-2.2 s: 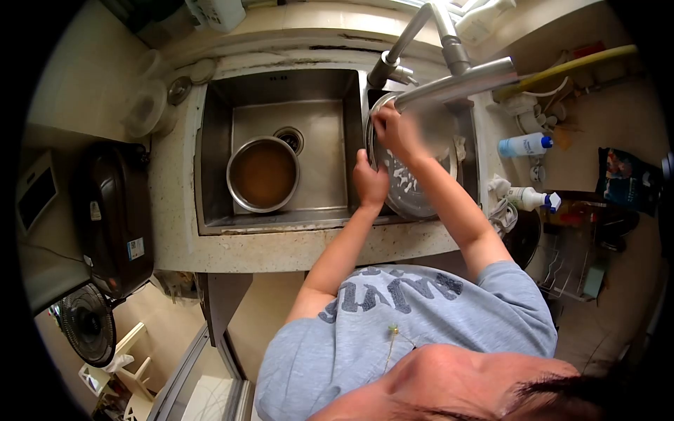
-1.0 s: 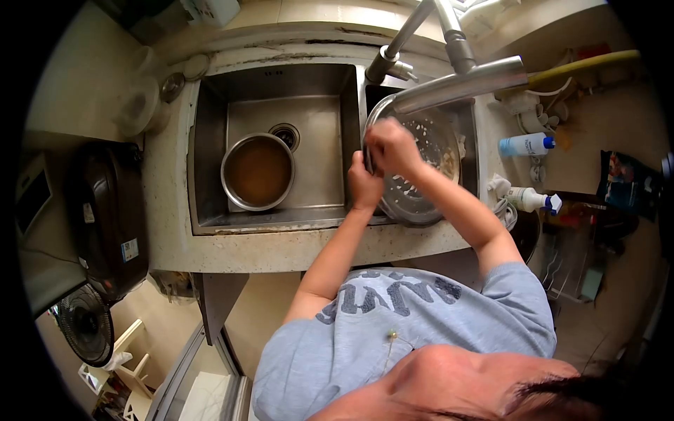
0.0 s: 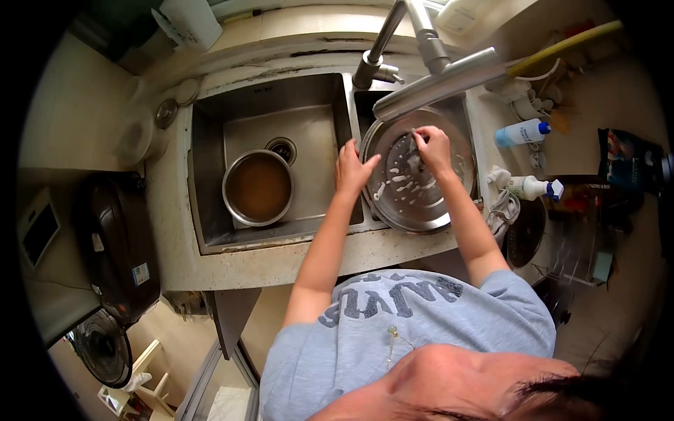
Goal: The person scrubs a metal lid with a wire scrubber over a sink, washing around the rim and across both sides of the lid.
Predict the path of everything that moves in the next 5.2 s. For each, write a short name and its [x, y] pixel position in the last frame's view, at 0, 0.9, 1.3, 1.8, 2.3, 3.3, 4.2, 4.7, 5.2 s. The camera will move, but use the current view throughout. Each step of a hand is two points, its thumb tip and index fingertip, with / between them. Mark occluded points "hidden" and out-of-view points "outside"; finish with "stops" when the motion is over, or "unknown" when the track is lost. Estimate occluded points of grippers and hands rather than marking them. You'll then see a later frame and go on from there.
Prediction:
round metal pot lid: [415, 169] [402, 161] [402, 161] [403, 159] [403, 159] [400, 151] stops
steel wire scrubber: [418, 142] [355, 152] [377, 147] [372, 144] [368, 145] [359, 147] [370, 116] [375, 101] [377, 112]
left hand: [377, 157]/[354, 141] [358, 173]/[345, 168] [360, 173]/[343, 168] [363, 169]/[350, 166] [364, 168]/[350, 165] [360, 163]/[347, 158] [361, 159]/[348, 157] [360, 159]/[345, 156] [360, 157]/[341, 153]
right hand: [416, 134]/[417, 132] [354, 153]/[354, 151] [370, 141]/[369, 139] [373, 140]/[372, 139] [390, 126]/[389, 118] [357, 127]/[361, 130] [378, 95]/[382, 95] [369, 99]/[372, 96] [406, 99]/[412, 98]

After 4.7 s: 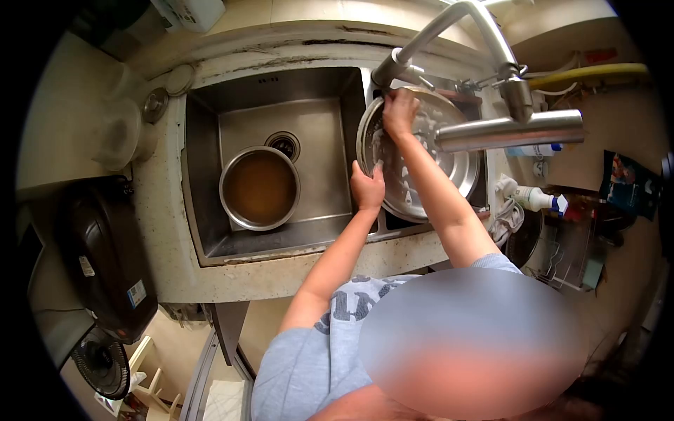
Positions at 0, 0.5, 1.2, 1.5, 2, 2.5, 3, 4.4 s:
round metal pot lid: [418, 154] [417, 154] [420, 156] [419, 164] [434, 176] [438, 186] [439, 203] [442, 210]
steel wire scrubber: [392, 99] [395, 112] [401, 134] [403, 144] [410, 176] [435, 177] [423, 184] [426, 189]
left hand: [375, 162]/[358, 157] [375, 160]/[354, 154] [373, 162]/[363, 158] [377, 161]/[368, 153] [404, 179]/[401, 167] [415, 190]/[409, 180] [418, 207]/[415, 191] [413, 208]/[415, 187]
right hand: [385, 96]/[390, 94] [425, 100]/[430, 100] [399, 95]/[402, 92] [401, 157]/[402, 134] [398, 177]/[403, 167] [427, 171]/[426, 162] [416, 180]/[418, 179] [418, 173]/[411, 167]

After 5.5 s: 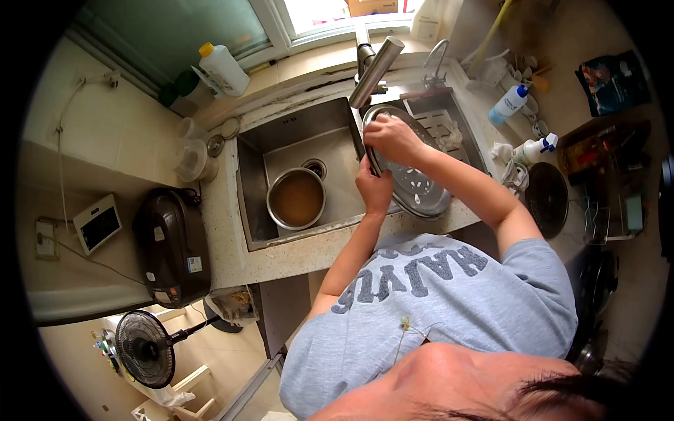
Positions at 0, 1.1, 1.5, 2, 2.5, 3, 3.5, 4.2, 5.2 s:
steel wire scrubber: [377, 146] [385, 137] [389, 159] [382, 150] [372, 142] [372, 136] [370, 131] [374, 142] [373, 160]
left hand: [384, 168]/[378, 154] [391, 165]/[384, 150] [386, 164]/[378, 152] [370, 159]/[364, 152] [375, 168]/[373, 162] [383, 165]/[379, 157] [381, 171]/[381, 164] [369, 170]/[366, 169] [376, 169]/[370, 155]
right hand: [375, 139]/[371, 139] [369, 125]/[375, 127] [367, 144]/[368, 146] [368, 140]/[366, 139] [361, 141]/[360, 139] [366, 129]/[366, 129] [363, 126]/[364, 126] [370, 144]/[366, 137] [368, 157]/[368, 156]

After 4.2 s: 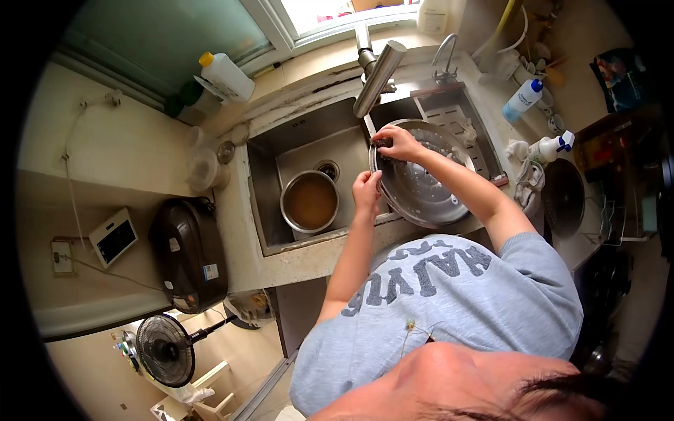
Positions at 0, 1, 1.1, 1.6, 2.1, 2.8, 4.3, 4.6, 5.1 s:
steel wire scrubber: [384, 145] [382, 167] [385, 143] hidden hidden [395, 150] hidden hidden [388, 159]
left hand: [380, 175]/[377, 173] [386, 175]/[379, 161] [391, 175]/[385, 160] [387, 175]/[380, 161] [386, 180]/[381, 168] [381, 182]/[368, 184] [388, 174]/[381, 179] stops
right hand: [380, 147]/[376, 140] [377, 164]/[377, 163] [380, 138]/[381, 138] [381, 151]/[377, 149] [378, 133]/[377, 133] [396, 157]/[390, 138] [387, 134]/[391, 127] [391, 129]/[397, 122] [391, 153]/[393, 146]

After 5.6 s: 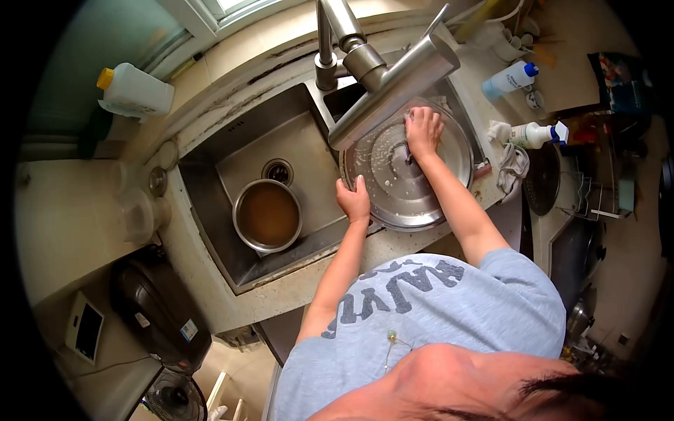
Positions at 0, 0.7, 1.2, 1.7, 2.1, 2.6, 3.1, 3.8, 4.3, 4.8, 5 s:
round metal pot lid: [408, 163] [406, 161] [405, 160] [405, 160] [405, 158] [403, 153] [402, 151] [405, 154] [406, 152] [408, 150] [410, 146]
steel wire scrubber: hidden hidden hidden hidden hidden hidden hidden hidden hidden [344, 145] [352, 126]
right hand: [396, 123]/[401, 116] [407, 121]/[408, 124] [377, 129]/[383, 124] [389, 113]/[394, 111] [369, 111]/[373, 107] [344, 148]/[343, 144] [349, 122]/[352, 113] [358, 129]/[359, 129] [361, 121]/[362, 120] [340, 136]/[343, 136] [341, 137]/[346, 137]

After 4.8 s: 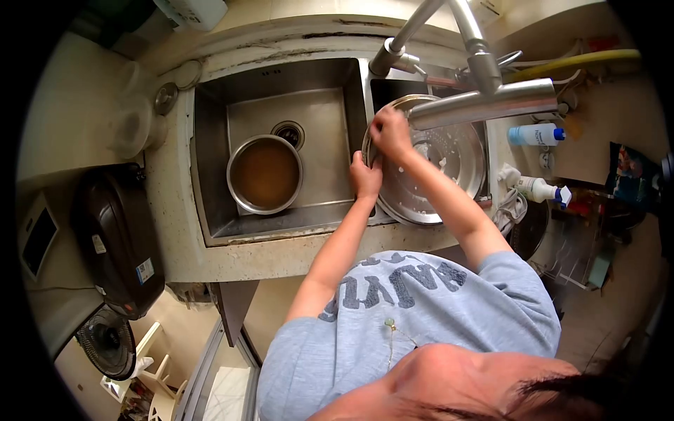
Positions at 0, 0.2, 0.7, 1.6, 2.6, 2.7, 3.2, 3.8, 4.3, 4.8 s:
steel wire scrubber: [376, 131] [391, 116] [389, 117] [390, 135] [367, 172] [361, 166] [361, 170] [362, 158] [366, 138] [372, 125]
left hand: [378, 155]/[369, 154] [378, 154]/[368, 154] [381, 152]/[368, 152] [378, 163]/[358, 159] [364, 167]/[354, 157] [355, 162]/[348, 154] [367, 171]/[360, 160] [361, 161]/[362, 154] [364, 140]/[369, 134] [366, 126]/[371, 124]
right hand: [375, 121]/[378, 121] [377, 122]/[381, 124] [379, 113]/[383, 116] [380, 131]/[381, 131] [370, 192]/[385, 155] [366, 191]/[378, 156] [368, 184]/[379, 149] [370, 185]/[378, 144] stops

